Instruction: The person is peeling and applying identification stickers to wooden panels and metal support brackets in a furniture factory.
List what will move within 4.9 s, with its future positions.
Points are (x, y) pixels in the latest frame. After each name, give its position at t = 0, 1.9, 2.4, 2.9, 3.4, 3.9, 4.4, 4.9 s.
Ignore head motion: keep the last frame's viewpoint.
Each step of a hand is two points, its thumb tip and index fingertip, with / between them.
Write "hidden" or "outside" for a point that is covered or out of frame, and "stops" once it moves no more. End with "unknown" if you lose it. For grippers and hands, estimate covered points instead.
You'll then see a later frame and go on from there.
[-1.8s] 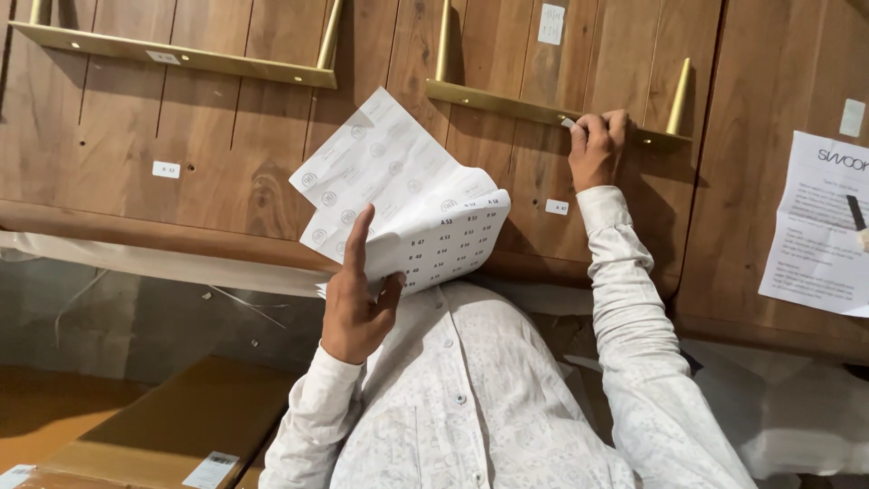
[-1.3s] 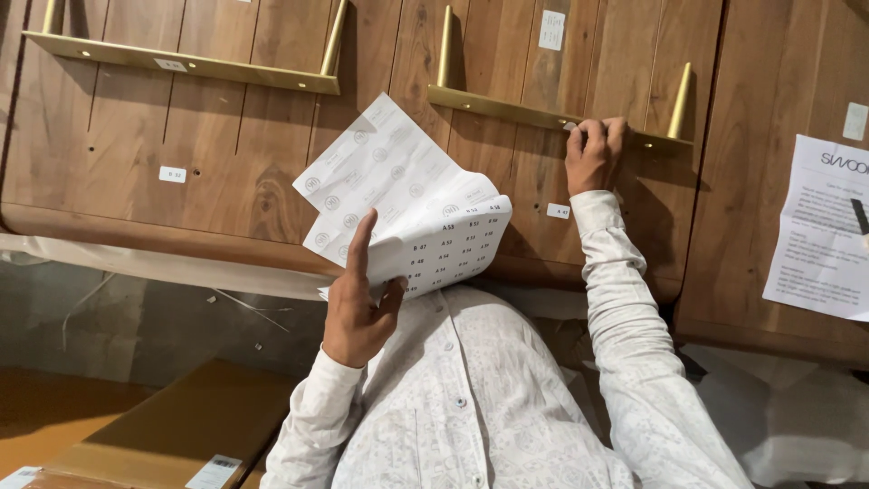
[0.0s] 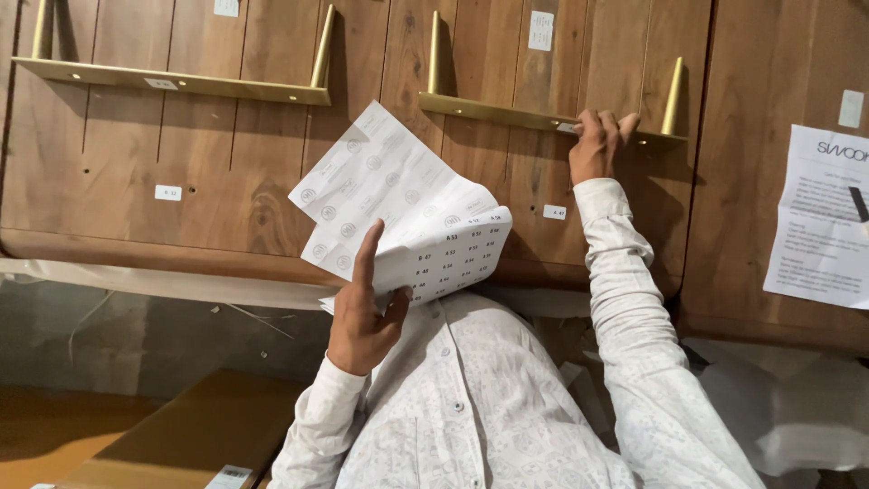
white sticker sheets: (405, 215) hidden (376, 69) (338, 78) (342, 94) (339, 109) stops
small white ID sticker: (566, 128) hidden hidden (563, 21) stops
small label sticker: hidden hidden hidden hidden hidden hidden (540, 20) outside
right hand: (587, 132)/(580, 129) outside outside unknown

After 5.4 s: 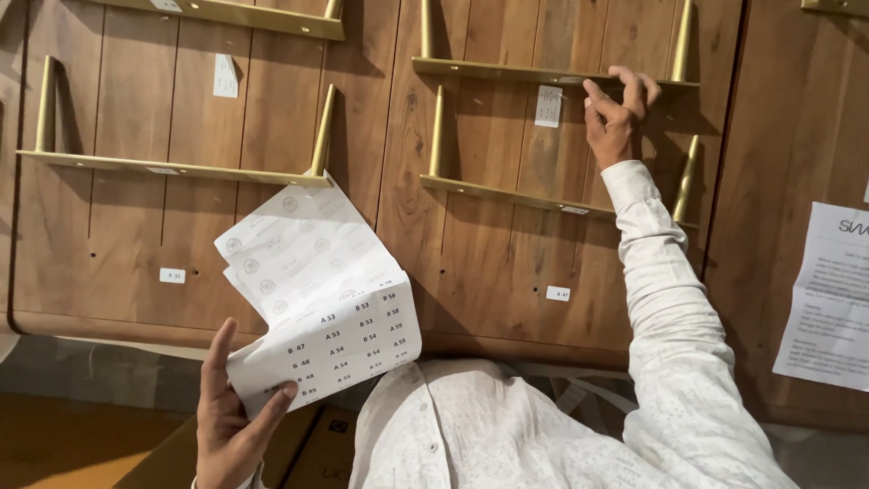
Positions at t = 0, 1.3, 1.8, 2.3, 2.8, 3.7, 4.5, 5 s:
white sticker sheets: (323, 302) (330, 299) (332, 300) (335, 300) (338, 294) (363, 296) (352, 313) (364, 316)
small label sticker: (568, 80) (568, 80) (578, 77) (581, 92) (630, 179) hidden hidden hidden
left hand: (290, 388)/(231, 324) (304, 389)/(250, 327) (309, 388)/(258, 326) (315, 384)/(263, 322) (312, 372)/(261, 306) (315, 368)/(287, 284) (308, 385)/(270, 302) (327, 384)/(284, 312)
right hand: (588, 102)/(584, 86) (595, 85)/(596, 82) (593, 82)/(597, 74) (587, 94)/(593, 96) (635, 176)/(653, 171) (534, 393)/(539, 388) (578, 378)/(584, 375) (560, 345)/(566, 337)

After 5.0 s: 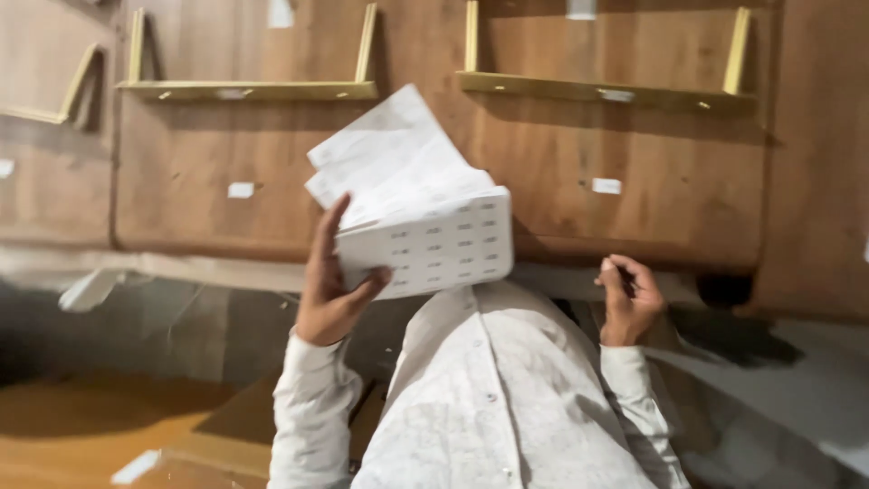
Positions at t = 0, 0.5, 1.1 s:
white sticker sheets: (414, 204) (396, 204) (398, 201)
right hand: (607, 265)/(613, 258) (588, 253)/(592, 247) (580, 253)/(582, 244)

